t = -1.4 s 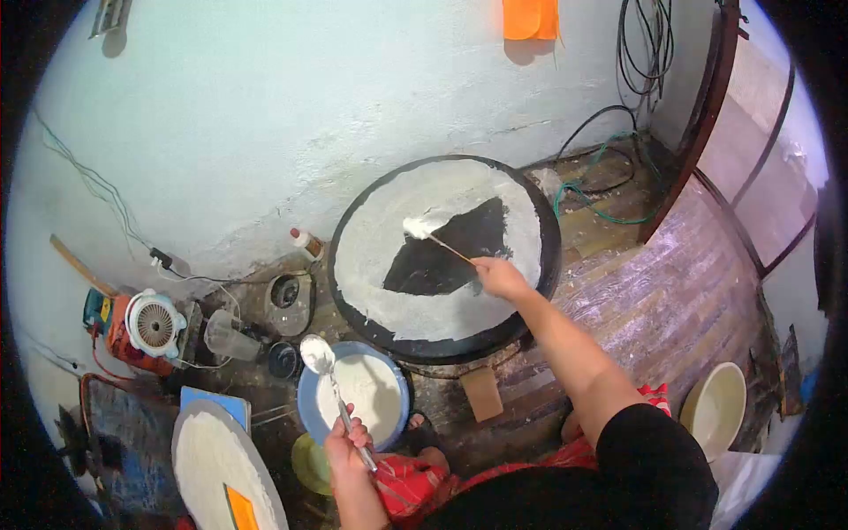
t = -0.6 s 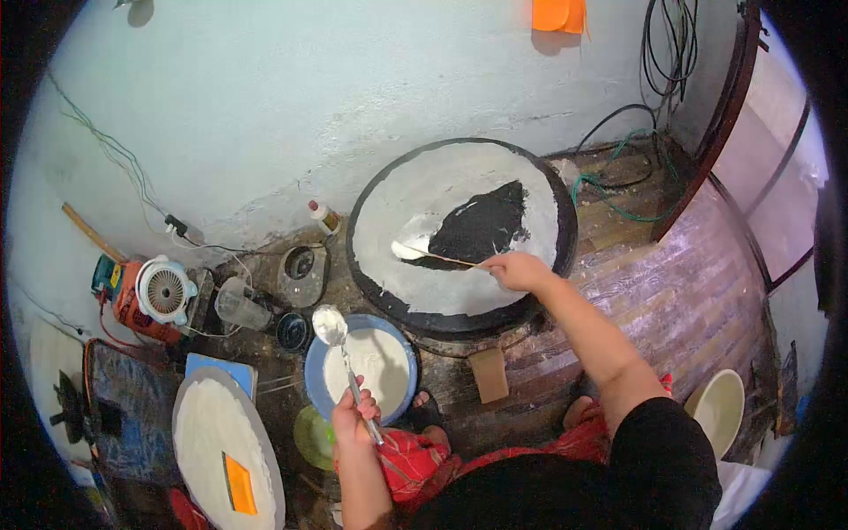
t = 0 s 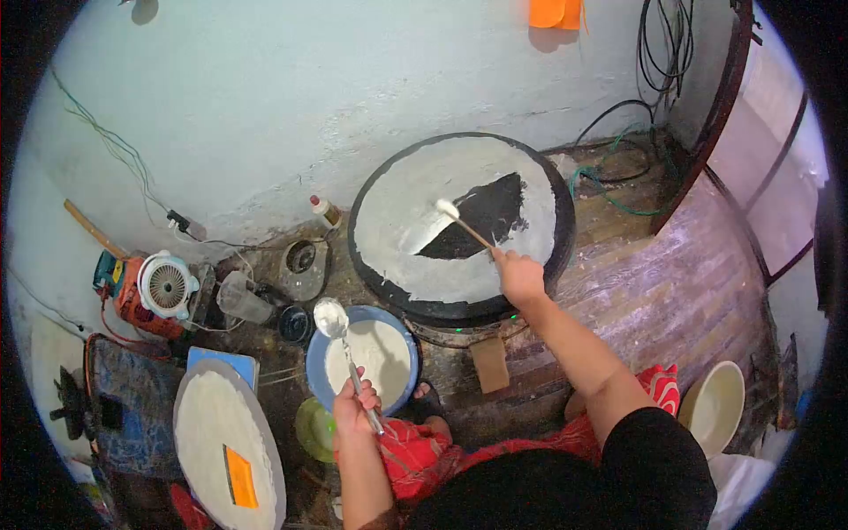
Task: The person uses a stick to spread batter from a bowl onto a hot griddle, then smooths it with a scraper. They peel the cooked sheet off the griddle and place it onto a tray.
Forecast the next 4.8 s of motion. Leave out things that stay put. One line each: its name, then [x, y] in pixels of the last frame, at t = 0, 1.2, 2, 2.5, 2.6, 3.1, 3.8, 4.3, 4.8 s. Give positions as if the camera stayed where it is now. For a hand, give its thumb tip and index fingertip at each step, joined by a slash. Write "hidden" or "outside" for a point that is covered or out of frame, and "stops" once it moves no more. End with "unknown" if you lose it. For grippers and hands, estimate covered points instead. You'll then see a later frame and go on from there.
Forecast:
flat wooden spreading stick: [482, 241] [543, 221] [548, 232] [507, 255] [504, 260] [486, 284] [494, 296] [515, 277] [561, 247]
right hand: [505, 273]/[496, 255] [560, 254]/[557, 235] [568, 252]/[562, 242] [532, 271]/[526, 262] [533, 274]/[526, 266] [519, 291]/[510, 283] [520, 324]/[512, 306] [549, 306]/[543, 286] [574, 272]/[571, 259]

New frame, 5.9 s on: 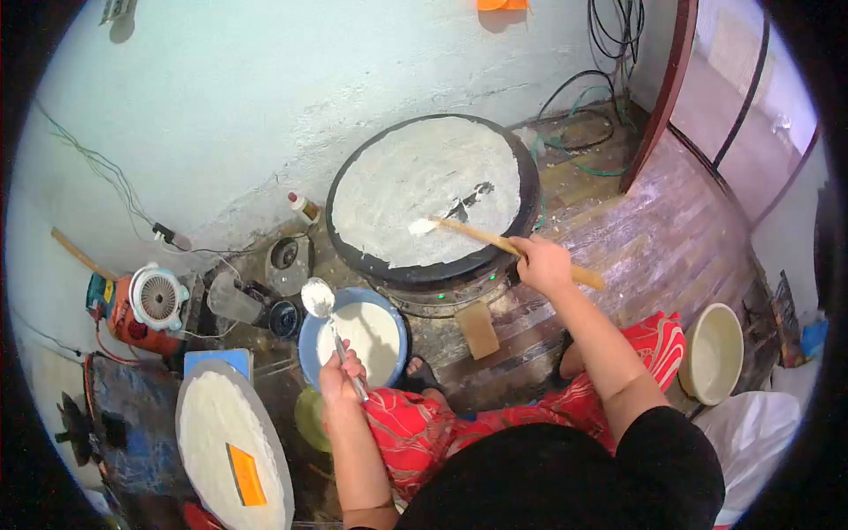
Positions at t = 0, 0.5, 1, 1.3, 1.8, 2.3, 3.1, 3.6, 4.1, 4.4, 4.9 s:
flat wooden spreading stick: [504, 244] [501, 243] [522, 240] [529, 242] [529, 249] [514, 264] [467, 260] [443, 307] [477, 257] [483, 253] [482, 227]
metal ladle: [335, 335] [335, 337] [337, 339] [337, 338] [339, 332] [399, 306] [402, 284] [312, 326] [352, 370] stops
left hand: [335, 349]/[347, 342] [334, 351]/[347, 344] [335, 351]/[348, 344] [335, 351]/[348, 344] [338, 350]/[351, 342] [397, 333]/[409, 333] [397, 303]/[415, 292] [307, 350]/[325, 342] [339, 385]/[348, 385] [301, 306]/[303, 298] [381, 266]/[389, 261]
right hand: [522, 260]/[511, 246] [524, 281]/[515, 256] [542, 275]/[543, 256] [546, 254]/[543, 245] [550, 270]/[543, 261] [529, 292]/[523, 282] [499, 296]/[493, 280] [480, 342]/[468, 322] [502, 313]/[503, 273] [504, 297]/[501, 271] [501, 254]/[496, 239]

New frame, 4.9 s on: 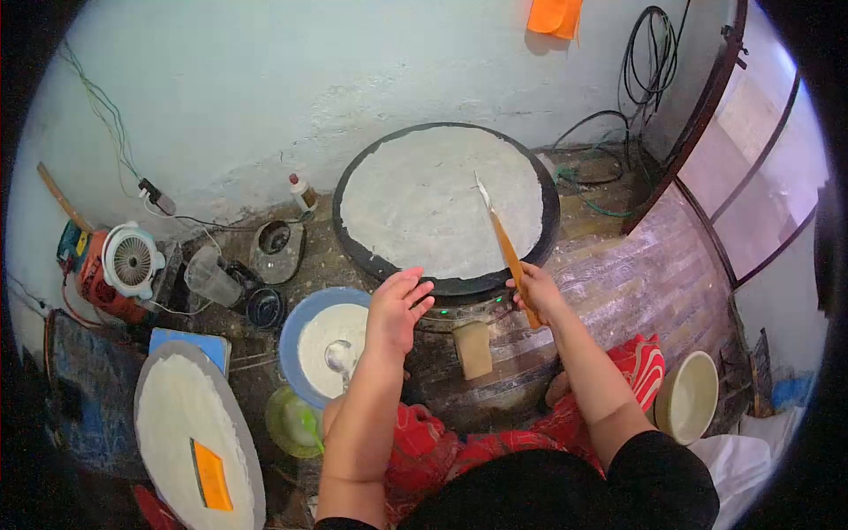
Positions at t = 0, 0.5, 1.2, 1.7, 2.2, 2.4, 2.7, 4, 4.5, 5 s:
flat wooden spreading stick: [507, 248] [513, 245] [446, 275] [535, 242] [517, 230] [541, 232] [482, 223] [467, 219] [442, 223] [460, 230]
right hand: [524, 279]/[519, 263] [528, 271]/[522, 258] [482, 312]/[475, 294] [548, 264]/[542, 251] [532, 255]/[526, 245] [543, 257]/[540, 244] [505, 244]/[497, 234] [493, 239]/[484, 227] [464, 257]/[460, 247] [488, 246]/[480, 237]

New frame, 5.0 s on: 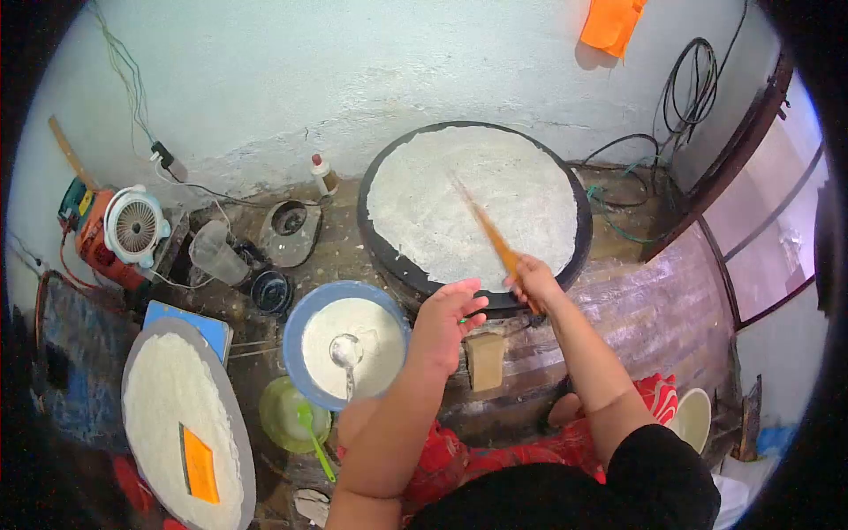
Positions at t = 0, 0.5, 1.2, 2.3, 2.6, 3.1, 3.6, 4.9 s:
flat wooden spreading stick: [496, 240] [480, 206] [493, 209] [457, 230] [463, 250] [451, 225] [513, 275] [397, 338]
left hand: [466, 289]/[475, 285] [466, 285]/[473, 281] [465, 291]/[473, 284] [471, 290]/[479, 282] [476, 294]/[482, 287] [469, 292]/[476, 285] [465, 297]/[474, 292] [483, 307]/[489, 299]
right hand: [523, 262]/[514, 251] [492, 232]/[481, 224] [505, 239]/[498, 225] [483, 254]/[474, 243] [493, 271]/[482, 258] [470, 259]/[473, 253] [527, 336]/[532, 315] [445, 386]/[440, 362]

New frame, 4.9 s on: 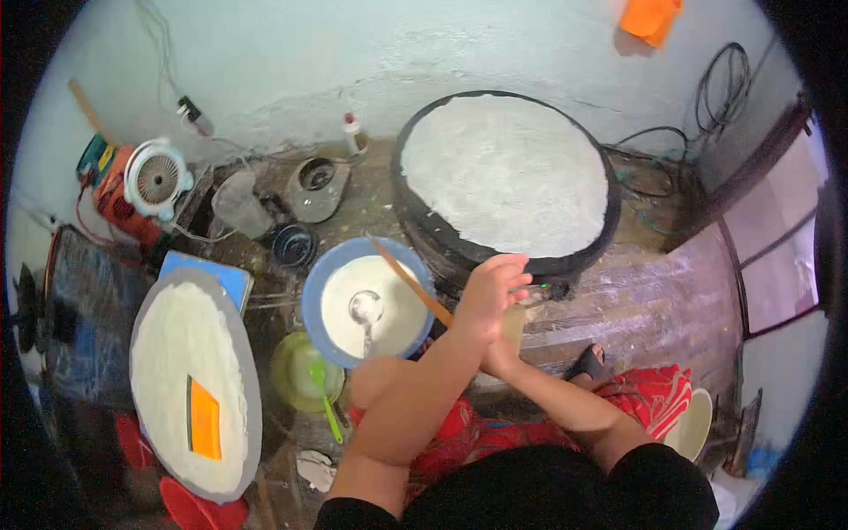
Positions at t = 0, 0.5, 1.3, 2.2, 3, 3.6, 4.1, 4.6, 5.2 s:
flat wooden spreading stick: [424, 295] [400, 299] stops
orange scraper: [204, 419] [204, 419] [206, 418] [165, 370] [619, 228] [622, 157] hidden hidden [511, 287]
left hand: [520, 263]/[525, 258] [493, 246]/[502, 241] [197, 404]/[176, 409] [177, 403]/[167, 397] [424, 385]/[415, 356] [438, 334]/[420, 315] unknown
right hand: [468, 349]/[465, 323] [463, 384]/[452, 372] [500, 408]/[495, 398] [481, 382]/[479, 371] [623, 228]/[637, 225] [627, 158]/[640, 149] unknown

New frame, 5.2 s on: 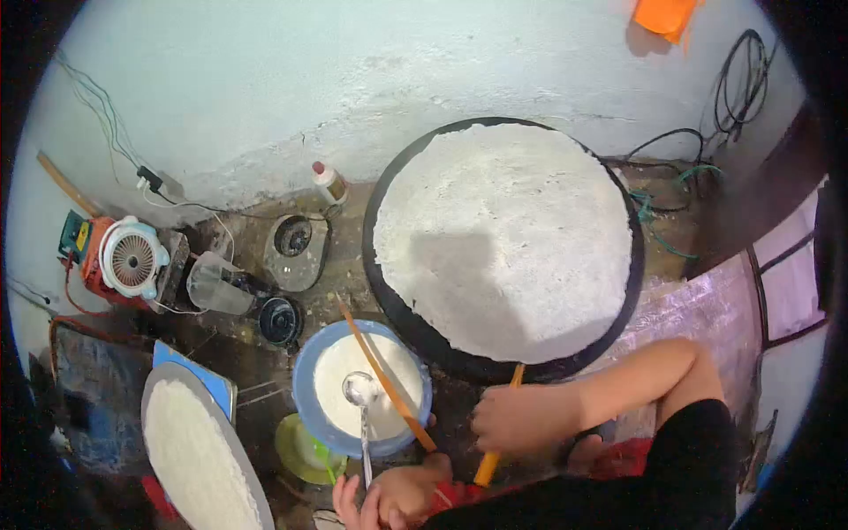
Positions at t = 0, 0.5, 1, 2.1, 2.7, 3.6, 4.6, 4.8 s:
orange scraper: [501, 427] [657, 292] [522, 476] [524, 476] [526, 475] [522, 421] outside outside
large round white pancake sheet: [502, 241] [502, 241] [502, 241] [537, 184] [484, 254] [262, 343] [179, 505] [198, 489]
left hand: [392, 502]/[380, 487] [407, 520]/[386, 504] [469, 476]/[459, 454] [547, 280]/[546, 267] [432, 351]/[413, 343] unknown
right hand: [503, 438]/[500, 431] [663, 301]/[676, 295] [546, 487]/[552, 463] [549, 481]/[548, 474] [553, 482]/[552, 473] [555, 336]/[634, 213] outside [243, 514]/[218, 502]

